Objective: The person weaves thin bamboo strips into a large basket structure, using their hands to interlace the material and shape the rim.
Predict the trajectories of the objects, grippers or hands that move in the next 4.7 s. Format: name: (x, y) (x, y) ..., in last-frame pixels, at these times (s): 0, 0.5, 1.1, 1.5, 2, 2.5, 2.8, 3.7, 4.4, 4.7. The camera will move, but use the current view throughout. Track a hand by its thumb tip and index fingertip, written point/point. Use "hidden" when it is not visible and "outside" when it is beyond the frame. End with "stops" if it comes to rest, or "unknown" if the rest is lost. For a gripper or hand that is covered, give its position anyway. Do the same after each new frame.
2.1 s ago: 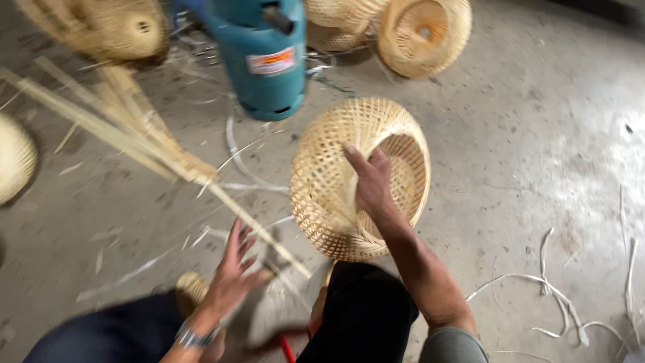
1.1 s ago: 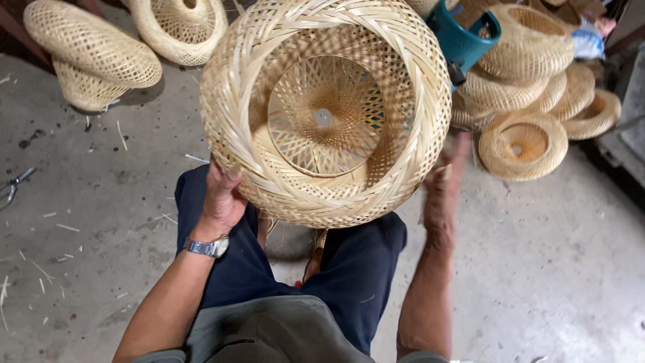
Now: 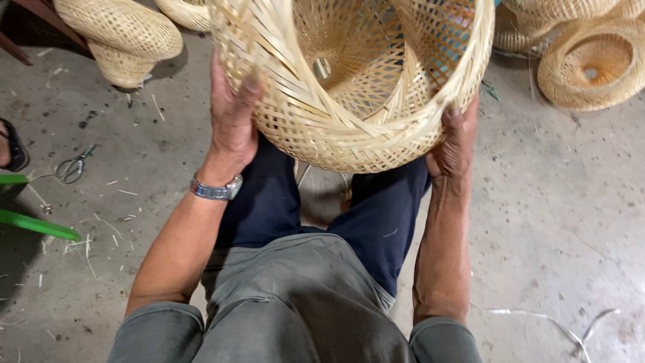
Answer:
large woven bamboo basket: (352, 48) (357, 51) (336, 83) (325, 87) (313, 90) (314, 98) (308, 103) (289, 101) stops
left hand: (253, 94)/(225, 38) (274, 118)/(229, 64) (276, 155)/(202, 107) (260, 159)/(197, 120) (242, 158)/(192, 124) (277, 217)/(282, 142) (306, 229)/(302, 177) (308, 199)/(307, 160) (305, 200)/(301, 165) (303, 198)/(298, 162)
right hand: (452, 105)/(466, 68) (434, 152)/(413, 121) (408, 172)/(398, 141) (399, 166)/(392, 135) (398, 155)/(386, 133) (422, 124)/(398, 94) (437, 74)/(411, 53) (333, 213)/(327, 181) (323, 210)/(322, 187) (321, 208)/(320, 188)

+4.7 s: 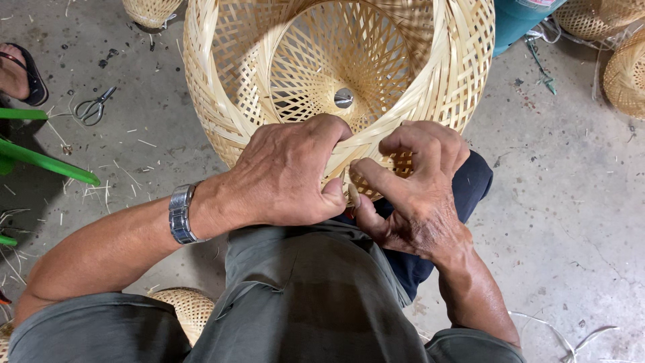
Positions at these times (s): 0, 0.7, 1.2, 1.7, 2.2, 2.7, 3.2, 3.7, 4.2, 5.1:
large woven bamboo basket: (339, 63) (338, 63) (328, 59) (322, 67) (322, 73) (314, 44) (292, 67) (280, 66) (302, 57) (271, 51)
left hand: (336, 180)/(336, 138) (327, 177)/(331, 133) (327, 168)/(329, 124) (324, 151)/(327, 131) (340, 164)/(329, 150) (334, 159)/(338, 138) (309, 166)/(307, 160) (349, 130)/(353, 67) (326, 151)/(348, 112) (322, 142)/(342, 99)
right hand: (355, 194)/(357, 172) (356, 197)/(347, 163) (350, 196)/(344, 165) (410, 169)/(492, 125) (417, 164)/(420, 116) (354, 174)/(393, 123) (330, 185)/(364, 141) (342, 204)/(381, 149) (336, 176)/(412, 132) (328, 192)/(346, 151)

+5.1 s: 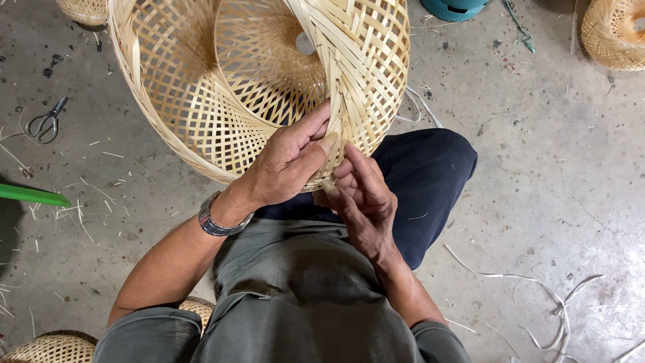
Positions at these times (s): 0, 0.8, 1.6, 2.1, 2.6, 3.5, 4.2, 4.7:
left hand: (325, 143)/(341, 96) (327, 147)/(337, 110) (327, 146)/(341, 116) (331, 152)/(343, 122) (332, 157)/(343, 121) (327, 162)/(337, 129) (328, 159)/(341, 139) (323, 157)/(343, 122)

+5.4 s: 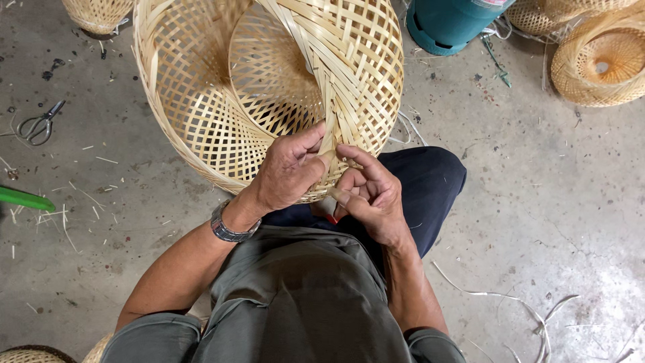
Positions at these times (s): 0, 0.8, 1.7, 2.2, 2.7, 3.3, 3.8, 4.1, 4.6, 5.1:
left hand: (320, 160)/(340, 126) (322, 150)/(309, 162) (316, 152)/(335, 136) (314, 137)/(331, 145) (322, 139)/(332, 152) (328, 162)/(314, 162) (331, 164)/(333, 141) (336, 159)/(336, 147) (332, 158)/(342, 138) (336, 158)/(349, 131)
right hand: (339, 195)/(340, 148) (338, 198)/(334, 152) (329, 201)/(330, 158) (330, 185)/(344, 152) (337, 162)/(396, 113) (326, 182)/(402, 124) (323, 183)/(399, 125) (346, 193)/(352, 165) (339, 187)/(346, 156) (334, 187)/(343, 154)

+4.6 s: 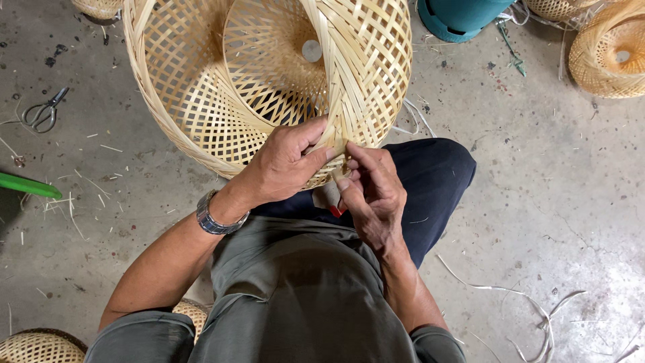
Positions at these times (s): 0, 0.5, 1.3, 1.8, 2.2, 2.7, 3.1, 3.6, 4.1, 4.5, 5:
large woven bamboo basket: (267, 54) (265, 53) (261, 49) (260, 49) (261, 48) (259, 48) (259, 48) (279, 58) (284, 67) stops
left hand: (334, 148)/(346, 128) (339, 148)/(353, 121) (337, 148)/(352, 111) (344, 149)/(350, 103) (342, 148)/(348, 105) (342, 149)/(347, 108) (344, 152)/(349, 111) (337, 156)/(352, 110) (333, 164)/(353, 118) (326, 167)/(352, 130) (326, 160)/(356, 124)
right hand: (342, 178)/(349, 147) (336, 179)/(346, 144) (338, 189)/(349, 141) (340, 186)/(344, 144) (339, 184)/(343, 144) (344, 180)/(343, 146) (353, 177)/(353, 144) (375, 174)/(350, 141) (376, 186)/(342, 148) (373, 189)/(343, 160) (368, 190)/(340, 156)

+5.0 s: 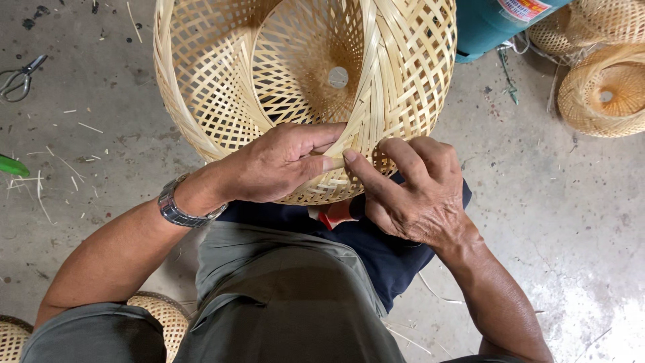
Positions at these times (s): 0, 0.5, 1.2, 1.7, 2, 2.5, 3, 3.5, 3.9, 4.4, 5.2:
large woven bamboo basket: (305, 65) (304, 63) (309, 66) (328, 60) (311, 56) (311, 50) (312, 46) (311, 48) (315, 48) (316, 54) (325, 59)
left hand: (337, 160)/(371, 127) (340, 162)/(362, 143) (361, 168)/(390, 114) (345, 175)/(405, 135) (351, 166)/(409, 127) (347, 157)/(391, 116) (352, 168)/(385, 113) (339, 173)/(367, 121) (335, 176)/(378, 125) (335, 182)/(374, 131) (336, 184)/(376, 141)
right hand: (373, 195)/(350, 158) (375, 186)/(359, 151) (371, 182)/(421, 133) (359, 190)/(414, 154) (372, 183)/(421, 141) (371, 183)/(409, 146) (368, 182)/(409, 142) (351, 183)/(370, 148) (352, 180)/(373, 156) (357, 186)/(368, 162) (354, 187)/(367, 171)

